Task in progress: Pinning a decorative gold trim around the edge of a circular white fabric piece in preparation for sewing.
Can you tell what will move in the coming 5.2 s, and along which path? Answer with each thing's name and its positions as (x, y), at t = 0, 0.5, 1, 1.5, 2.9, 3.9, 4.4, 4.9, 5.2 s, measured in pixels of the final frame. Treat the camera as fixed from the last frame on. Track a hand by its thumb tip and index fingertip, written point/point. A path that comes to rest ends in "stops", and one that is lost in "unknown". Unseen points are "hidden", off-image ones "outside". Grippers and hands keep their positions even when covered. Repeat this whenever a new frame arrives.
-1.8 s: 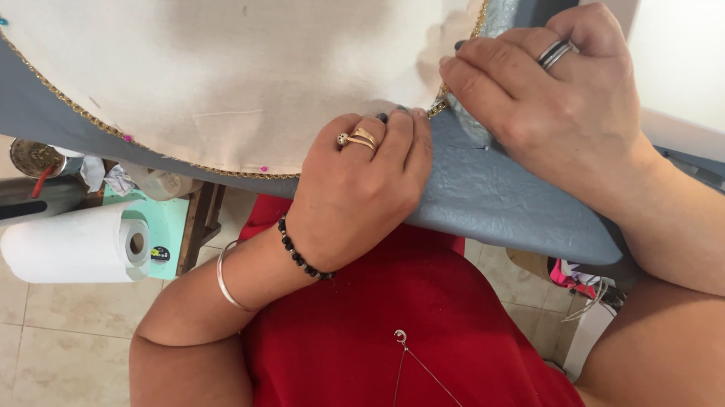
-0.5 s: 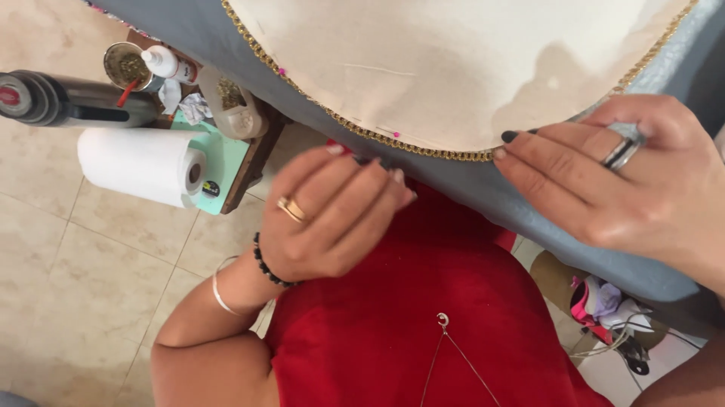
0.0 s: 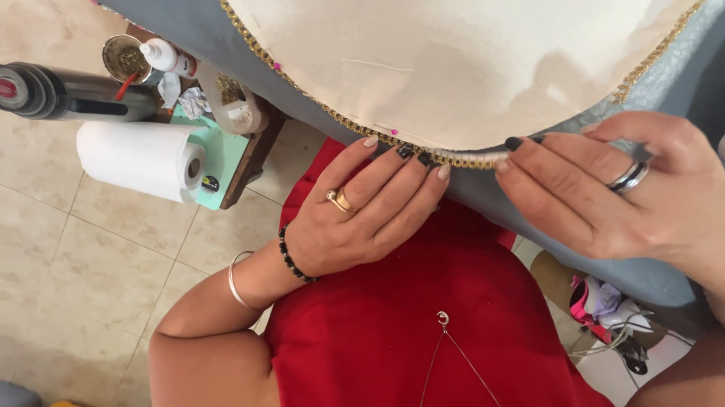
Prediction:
round white fabric piece: (442, 62) (442, 62) (442, 62) (442, 62) (444, 69) (446, 77) stops
left hand: (434, 184)/(441, 170) (442, 189)/(439, 162) (441, 185)/(437, 161) (437, 186)/(432, 165) (453, 194)/(442, 148) (452, 204)/(428, 165) (462, 199)/(436, 163) stops
right hand: (526, 171)/(511, 167) (547, 163)/(525, 160) (558, 160)/(521, 158) (562, 151)/(533, 140) (553, 148)/(522, 160) (543, 138)/(489, 140) (546, 149)/(497, 158) (535, 144)/(499, 159) (545, 137)/(502, 151)

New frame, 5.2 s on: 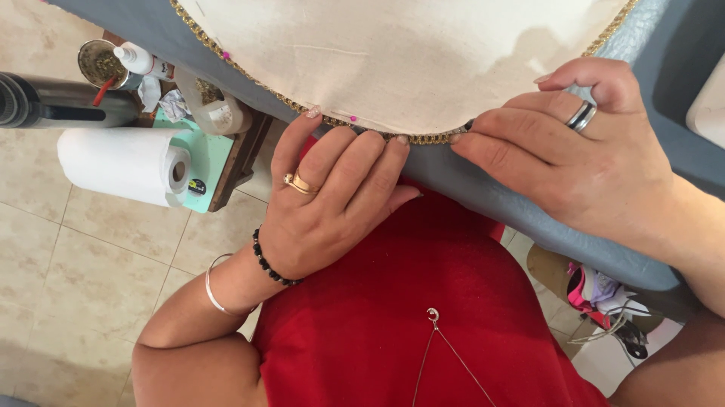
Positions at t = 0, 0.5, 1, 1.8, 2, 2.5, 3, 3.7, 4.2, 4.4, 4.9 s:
round white fabric piece: (397, 59) (396, 56) (393, 60) (386, 60) (382, 60) (379, 56) (373, 60) (374, 60) (374, 54) (372, 56) (377, 63)
gold braided trim: (426, 139) (445, 139) (476, 134) (482, 129) (485, 129) (521, 109) (517, 111) (512, 113) (524, 112) (524, 112) (519, 120)
silver sewing pin: hidden hidden hidden hidden hidden (573, 147) (573, 147) (573, 147) (573, 147) (557, 141) (516, 126)
left hand: (422, 182)/(398, 146) (446, 190)/(426, 135) (486, 208)/(456, 135) (492, 208)/(466, 127) (498, 212)/(465, 128) (526, 217)/(490, 109) (522, 223)/(490, 112) (519, 223)/(490, 111) (524, 225)/(498, 110) (524, 232)/(500, 113) (523, 236)/(499, 121)
right hand: (506, 116)/(464, 132) (505, 122)/(473, 138) (504, 125)/(504, 130) (543, 95)/(508, 110) (543, 100)/(519, 102) (559, 91)/(566, 88) (588, 66)/(585, 103) (558, 98)/(555, 102) (595, 131)/(581, 100) (589, 171)/(602, 129) (576, 105)/(563, 99)

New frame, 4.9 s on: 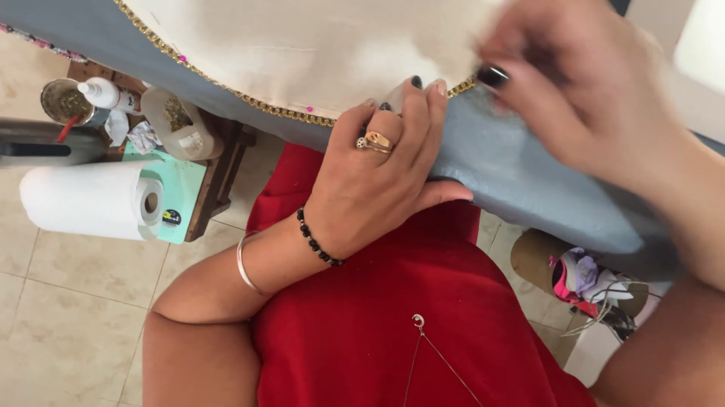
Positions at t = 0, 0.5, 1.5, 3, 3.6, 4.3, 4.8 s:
gold braided trim: (458, 88) (425, 101) (415, 102) (402, 108) (403, 108) (399, 110) (390, 112)
silver sewing pin: (457, 95) (420, 86) (416, 100) hidden hidden (411, 100) hidden
left hand: (479, 198)/(439, 91) (442, 182)/(403, 109) (431, 181)/(395, 105) (419, 194)/(390, 132) (415, 191)/(391, 131) (415, 191)/(391, 132) (414, 193)/(385, 134)
right hand: (503, 67)/(491, 64) (442, 72)/(426, 78) (447, 92)/(426, 84) (452, 73)/(434, 84) (458, 78)/(435, 88) (431, 91)/(427, 87) (410, 101)/(403, 91)

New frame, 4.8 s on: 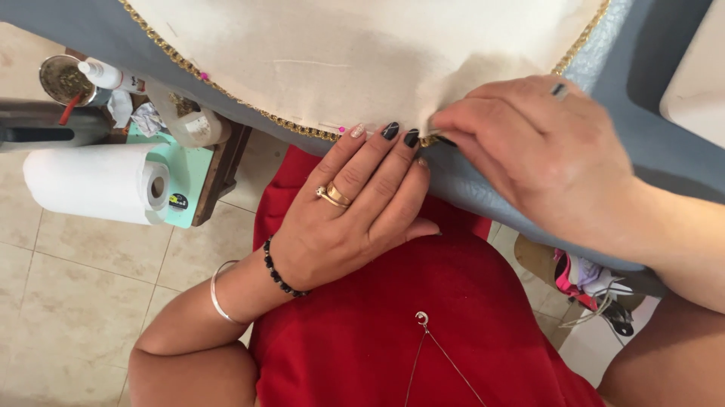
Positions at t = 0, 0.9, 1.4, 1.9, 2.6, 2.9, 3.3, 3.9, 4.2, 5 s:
round white fabric piece: (357, 59) outside (407, 22) (464, 68) (421, 78) (423, 74) (423, 74) (425, 75) stops
gold braided trim: (428, 140) (353, 146) (352, 149) (350, 154) (392, 169) (401, 164) (405, 161) (409, 164) (408, 164) (402, 161)
left hand: (448, 227)/(421, 163) outside unknown
right hand: (451, 130)/(444, 118) (619, 11)/outside (620, 72)/(542, 58) (469, 162)/(453, 134) (419, 162)/(428, 163) (425, 163)/(436, 163) (419, 158)/(431, 162) (428, 170)/(432, 157) (422, 164)/(425, 153) (419, 150)/(417, 157)

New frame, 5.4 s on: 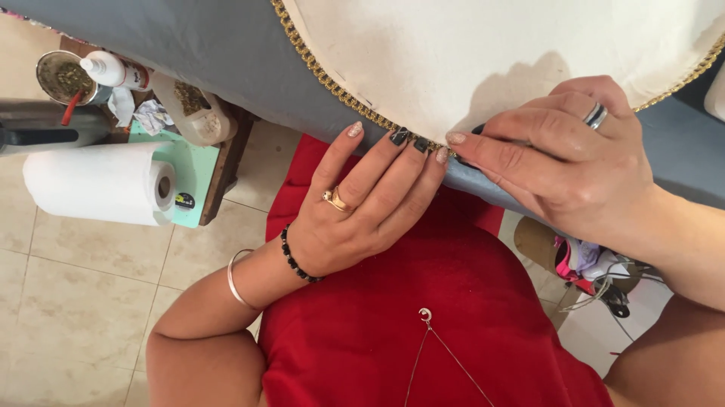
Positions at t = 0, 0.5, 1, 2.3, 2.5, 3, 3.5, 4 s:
round white fabric piece: (481, 59) (484, 61) (486, 60) (476, 42) (467, 41) (462, 11) (460, 20) (464, 21)
gold braided trim: (435, 147) (454, 152) (380, 121) (487, 155) (488, 156) (479, 155) stops
left hand: (428, 165)/(439, 153) (432, 166)/(442, 155) (454, 190)/(456, 143) (457, 193)/(456, 147) (461, 199)/(455, 148) (450, 194)/(451, 150) (456, 199)/(452, 147) (459, 196)/(453, 147)
right hand: (465, 134)/(456, 144) (468, 146)/(471, 143) (494, 141)/(472, 152) (542, 222)/(560, 149) (527, 259)/(526, 128) (559, 225)/(601, 86) (520, 254)/(533, 127) (538, 253)/(565, 132)

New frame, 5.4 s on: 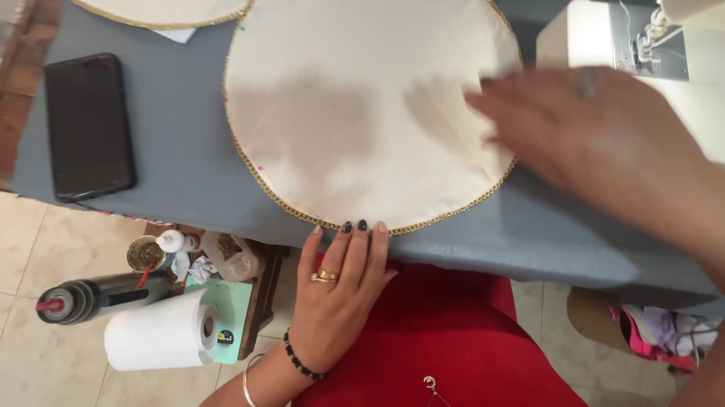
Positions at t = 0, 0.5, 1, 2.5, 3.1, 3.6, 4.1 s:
round white fabric piece: (372, 102) (378, 91) (376, 92) (378, 169) (378, 181) (377, 171) (379, 173)
silver sewing pin: hidden hidden hidden hidden (493, 234) (407, 218) (407, 223)
left hand: (393, 262)/(382, 230) (393, 253)/(382, 220) (393, 253)/(383, 219) (372, 234)/(381, 221) (371, 237)/(380, 226) (381, 242)/(381, 220) (381, 233)/(382, 218)

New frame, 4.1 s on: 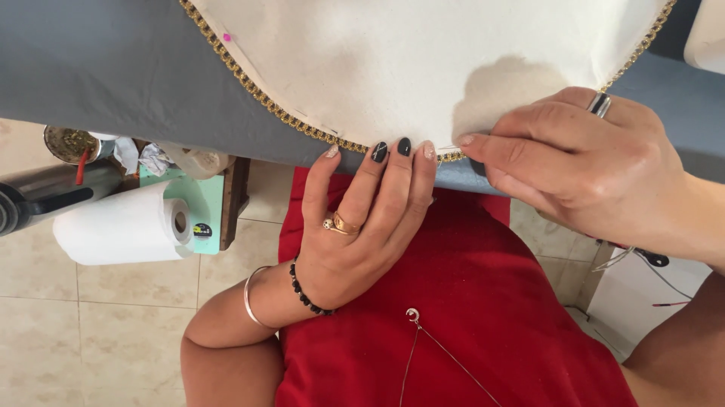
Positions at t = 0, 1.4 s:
left hand: (416, 165)/(423, 147) (418, 169)/(422, 166)

